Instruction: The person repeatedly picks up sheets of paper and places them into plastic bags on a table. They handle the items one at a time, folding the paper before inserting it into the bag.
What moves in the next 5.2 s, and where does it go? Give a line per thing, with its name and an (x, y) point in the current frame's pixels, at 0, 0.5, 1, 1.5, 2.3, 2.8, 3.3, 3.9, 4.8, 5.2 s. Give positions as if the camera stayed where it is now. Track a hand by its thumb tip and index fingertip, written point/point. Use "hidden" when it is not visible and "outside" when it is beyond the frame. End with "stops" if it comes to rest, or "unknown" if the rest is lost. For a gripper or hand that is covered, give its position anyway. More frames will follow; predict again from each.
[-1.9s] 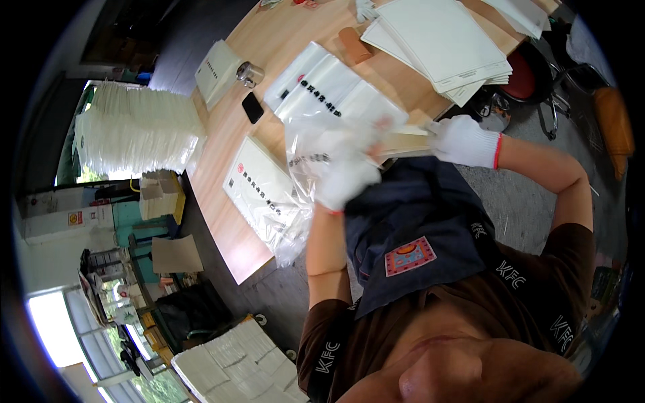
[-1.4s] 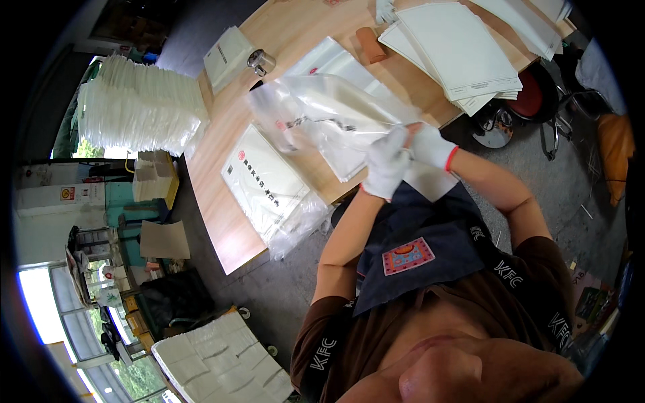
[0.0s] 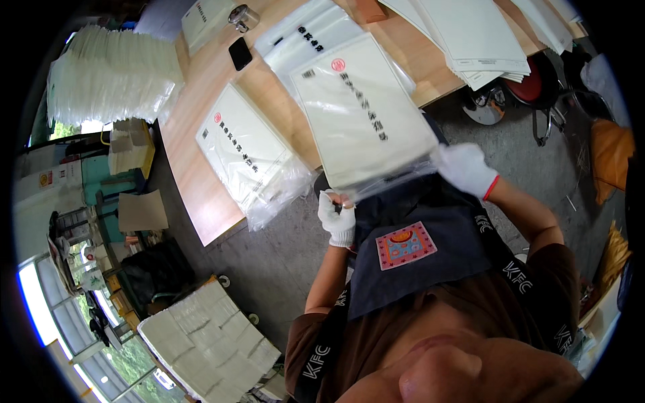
clear printed plastic bag: (363, 116) (361, 119) (241, 146) (251, 148) stops
cream paper sheet: (361, 111) (361, 116) (235, 140) (246, 143) stops
clear printed plastic bag: (307, 42) (307, 42) (307, 42) (307, 42) (367, 59) (406, 46) (390, 41) (404, 48) (331, 100) (364, 36)
cream paper sheet: (472, 30) (472, 30) (472, 30) (472, 30) (472, 30) (472, 30) (469, 23) (460, 62) (403, 84) (419, 123)
left hand: (357, 201)/(353, 205) (348, 166)/(335, 156) (243, 189)/(228, 183) (304, 130)/(293, 121) (308, 48)/(308, 46) (404, 94)/(410, 86) (389, 79)/(390, 72) (423, 75)/(425, 75) (331, 59)/(330, 37) (393, 145)/(401, 137)
right hand: (441, 170)/(447, 166) (425, 137)/(427, 134) (279, 142)/(291, 138) (357, 174)/(357, 175) (385, 86)/(391, 89) (367, 84)/(368, 84) (456, 75)/(453, 66) (446, 113)/(453, 98) (458, 121)/(464, 114) (419, 111)/(426, 115)

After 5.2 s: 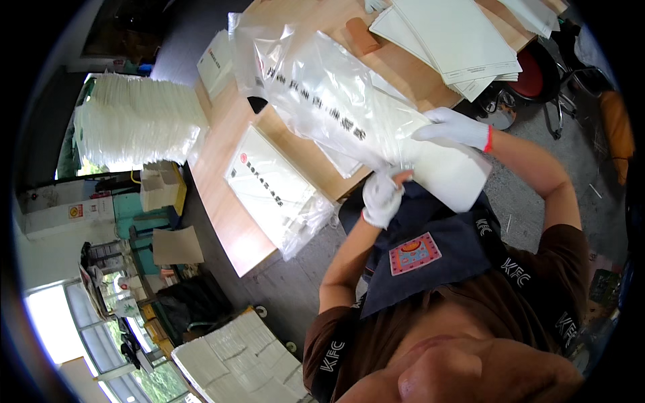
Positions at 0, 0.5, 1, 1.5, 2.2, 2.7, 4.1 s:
clear printed plastic bag: (322, 101) (347, 116) (375, 149) (369, 144) (281, 177) (272, 187) (274, 193)
cream paper sheet: (418, 146) (375, 140) (385, 162) (366, 137) (276, 171) (266, 180) (269, 187)
clear printed plastic bag: (324, 83) (324, 83) (324, 83) (324, 83) (324, 83) (324, 83) (363, 103)
left hand: (397, 172)/(402, 163) (394, 162)/(400, 147) (363, 213)/(359, 218) (376, 233)/(373, 232) (274, 223)/(260, 221) (281, 219)/(263, 213) (428, 151)/(441, 138)
right hand: (416, 136)/(425, 137) (413, 154)/(404, 139) (447, 173)/(453, 168) (454, 183)/(463, 185) (333, 174)/(336, 175) (335, 208)/(338, 208) (381, 125)/(381, 123)

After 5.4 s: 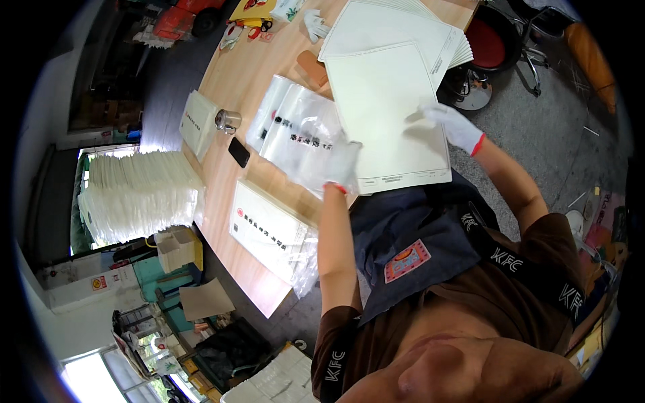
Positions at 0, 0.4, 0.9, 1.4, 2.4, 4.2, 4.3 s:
clear printed plastic bag: (310, 141) (330, 164) (291, 181) (308, 154) (339, 180) (269, 238) (271, 239)
cream paper sheet: (388, 116) (410, 112) (383, 169) (343, 154) (358, 187) (264, 232) (266, 234)
left hand: (370, 142)/(367, 132) (365, 147)/(354, 122) (371, 206)/(365, 184) (378, 155)/(378, 144) (362, 235)/(359, 236) (283, 251)/(268, 253) (289, 241)/(273, 242)
right hand: (427, 112)/(419, 108) (423, 132)/(426, 124) (403, 160)/(404, 157) (379, 170)/(375, 158) (415, 166)/(415, 157) (357, 237)/(358, 236) (360, 235)/(361, 234)

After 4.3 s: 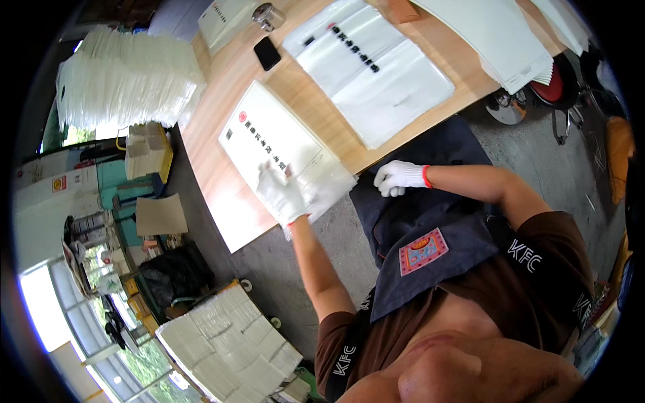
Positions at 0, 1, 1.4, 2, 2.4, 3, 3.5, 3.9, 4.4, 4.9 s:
clear printed plastic bag: (367, 73) (388, 75) (397, 70) (403, 71) (387, 78) (380, 111) (402, 62) (404, 92) (396, 103) (427, 133)
cream paper sheet: (489, 35) (489, 35) (489, 35) (494, 27) (472, 88) (467, 98) (434, 107) (429, 98) (401, 112) (426, 130)
left hand: (294, 169)/(275, 165) (387, 59)/(385, 51) (463, 123)/(467, 113) (469, 81)/(467, 75) (439, 99)/(438, 93) (375, 59)/(377, 42) (462, 147)/(471, 143) (449, 144)/(452, 133) (402, 184)/(393, 172) (419, 222)/(418, 223)
right hand: (381, 188)/(379, 188) (422, 87)/(427, 97) (424, 113)/(427, 111) (506, 89)/(505, 78) (506, 103)/(497, 92) (505, 133)/(511, 128) (438, 113)/(430, 102) (452, 156)/(452, 137) (465, 145)/(468, 141) (477, 186)/(482, 183)

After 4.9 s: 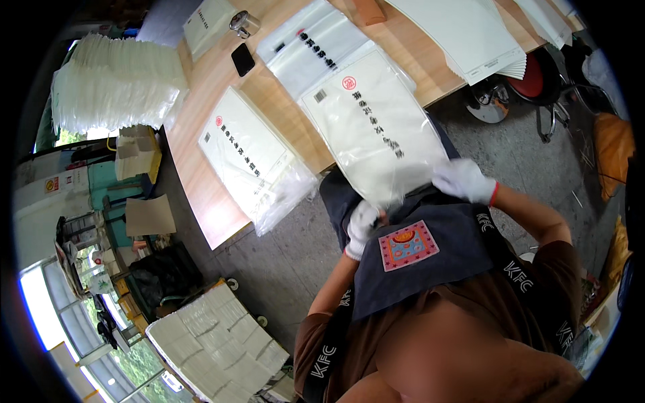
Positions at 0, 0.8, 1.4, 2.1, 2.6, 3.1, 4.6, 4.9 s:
clear printed plastic bag: (375, 129) (290, 131) (253, 158) stops
cream paper sheet: (374, 126) (285, 121) (248, 149) stops
clear printed plastic bag: (314, 48) (314, 48) (314, 48) (314, 48) (343, 78) (348, 80) (338, 94) (357, 99)
cream paper sheet: (464, 30) (464, 30) (464, 30) (464, 30) (464, 30) (464, 30) (436, 83) (454, 89)
left hand: (380, 217)/(379, 218) (277, 184)/(259, 180) (258, 202)/(240, 194) (359, 97)/(356, 97) (330, 57)/(332, 48) (338, 62)/(336, 52) (409, 97)/(403, 87) (433, 113)/(420, 82)
right hand: (440, 182)/(446, 178) (356, 139)/(355, 143) (325, 187)/(326, 188) (374, 119)/(371, 123) (369, 76)/(368, 79) (398, 88)/(397, 70) (471, 98)/(462, 86) (454, 104)/(452, 99)

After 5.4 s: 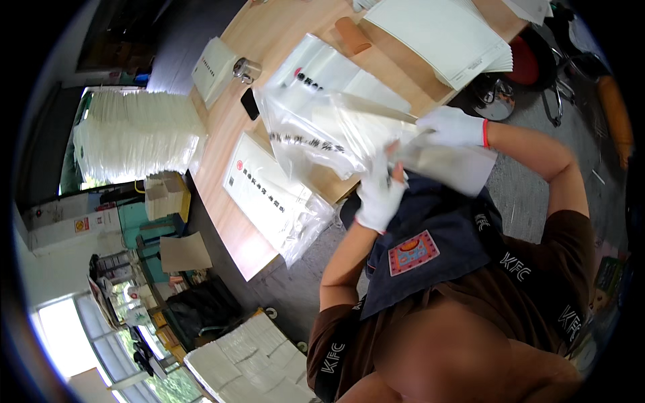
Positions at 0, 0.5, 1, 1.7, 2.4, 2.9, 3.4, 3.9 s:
clear printed plastic bag: (322, 139) (334, 124) (355, 131) (365, 139) (281, 173) (275, 190) (270, 194) (270, 194)
cream paper sheet: (413, 146) (377, 135) (380, 164) (361, 135) (275, 168) (269, 183) (264, 188) (264, 188)
clear printed plastic bag: (333, 76) (333, 76) (333, 76) (333, 76) (333, 76) (333, 76) (333, 76) (341, 103)
left hand: (396, 169)/(394, 148) (385, 141)/(391, 124) (358, 200)/(355, 201) (367, 217)/(364, 220) (285, 229)/(275, 225) (282, 221)/(268, 217) (361, 121)/(362, 121) (305, 97)/(305, 93)
right hand: (421, 142)/(425, 138) (391, 163)/(379, 146) (423, 139)/(428, 133) (446, 170)/(453, 170) (337, 172)/(338, 172) (346, 216)/(347, 213) (384, 155)/(384, 158) (395, 111)/(401, 113)

